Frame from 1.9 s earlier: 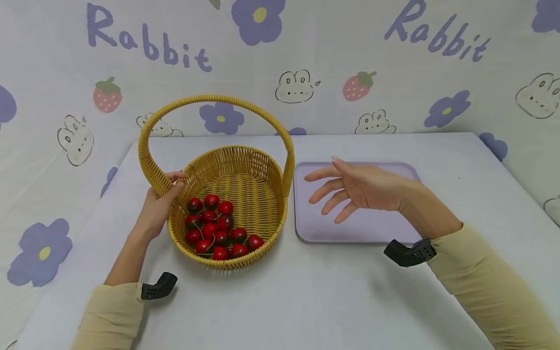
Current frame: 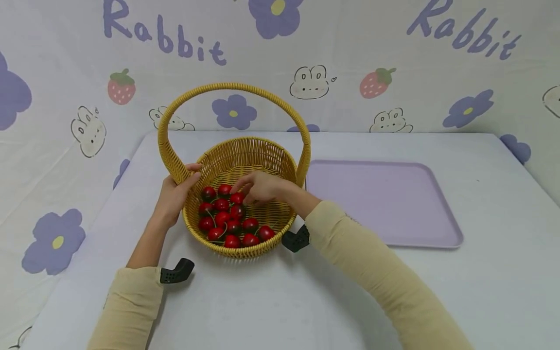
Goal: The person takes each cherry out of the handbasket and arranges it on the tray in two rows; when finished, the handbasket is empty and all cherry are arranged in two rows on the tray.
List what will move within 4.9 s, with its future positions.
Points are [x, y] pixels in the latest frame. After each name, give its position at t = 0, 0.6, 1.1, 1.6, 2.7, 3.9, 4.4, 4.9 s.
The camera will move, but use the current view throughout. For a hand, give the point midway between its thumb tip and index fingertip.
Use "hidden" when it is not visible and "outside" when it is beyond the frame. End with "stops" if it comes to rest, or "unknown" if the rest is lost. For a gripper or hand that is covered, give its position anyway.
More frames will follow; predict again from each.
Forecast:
red cherry: [237, 198] [237, 200] [236, 201] [233, 187] [338, 204] [322, 180] stops
right hand: [247, 195] [244, 200] [243, 196] [241, 181] [336, 199] [322, 176] [324, 174] [328, 169]

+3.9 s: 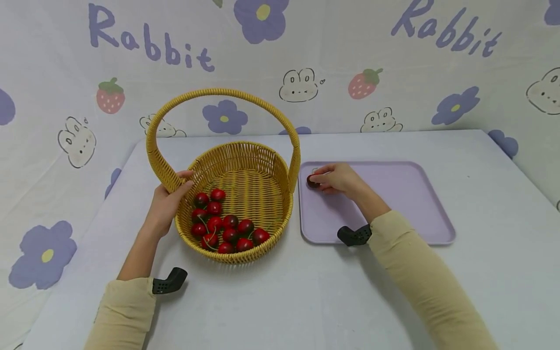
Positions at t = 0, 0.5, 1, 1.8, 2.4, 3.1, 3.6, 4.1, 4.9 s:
red cherry: [261, 236] [261, 236] [261, 236] [261, 236] [261, 236] [261, 236] [260, 237] [253, 231] [255, 202]
right hand: [315, 178] [316, 175] [320, 170] [317, 181] [277, 201] [249, 218] [259, 233] [254, 229] [257, 200]

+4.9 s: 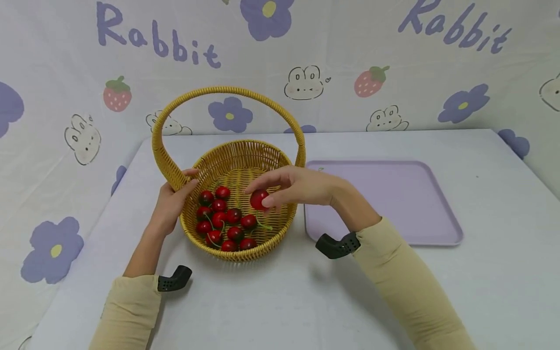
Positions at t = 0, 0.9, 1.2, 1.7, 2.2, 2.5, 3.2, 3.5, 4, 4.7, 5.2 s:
red cherry: [260, 199] [306, 182] [325, 169] [341, 157] [341, 173] [338, 177] stops
right hand: [263, 197] [305, 182] [323, 170] [338, 157] [339, 170] [336, 175] [336, 173] [338, 172] [347, 166] [342, 171] [309, 188]

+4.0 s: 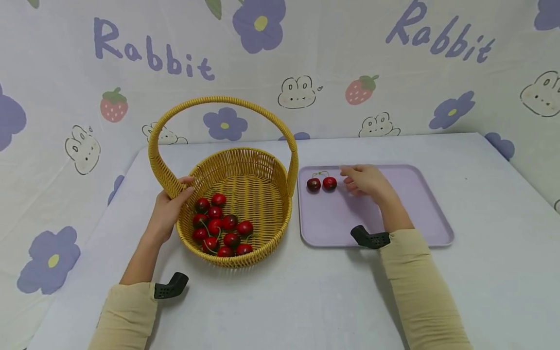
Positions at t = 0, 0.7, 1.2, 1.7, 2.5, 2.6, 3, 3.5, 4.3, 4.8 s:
red cherry: [244, 250] [244, 250] [244, 250] [244, 250] [244, 250] [244, 250] [239, 248] [234, 230] [260, 207] [289, 188]
right hand: [340, 171] [334, 177] [301, 194] [259, 207] [243, 239] [243, 242] [242, 246] [241, 223] [259, 198] [287, 189]

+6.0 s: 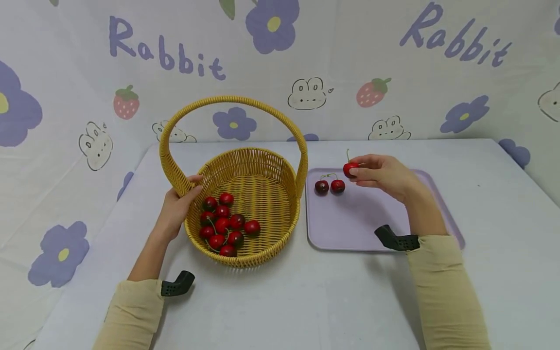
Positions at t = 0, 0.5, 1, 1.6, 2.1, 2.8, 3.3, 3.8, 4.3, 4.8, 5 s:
red cherry: [351, 170] [353, 181] [352, 187] stops
right hand: [348, 169] [350, 178] [349, 184] [351, 182] [353, 180] [359, 163] [347, 165] [314, 186] [269, 201] [255, 201] [253, 206]

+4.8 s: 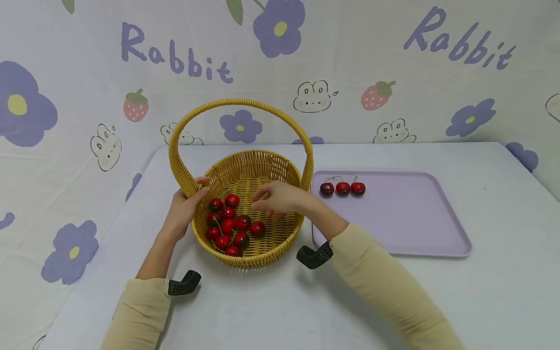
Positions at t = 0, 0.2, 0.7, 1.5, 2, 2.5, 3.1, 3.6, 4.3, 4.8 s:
red cherry: [257, 228] [257, 228] [257, 228] [260, 206] [288, 199] [319, 190] [362, 168] [374, 160] [377, 177] [375, 187]
right hand: [260, 202] [259, 207] [259, 221] [261, 206] [284, 200] [313, 186] [354, 167] [368, 156] [371, 172] [368, 183]

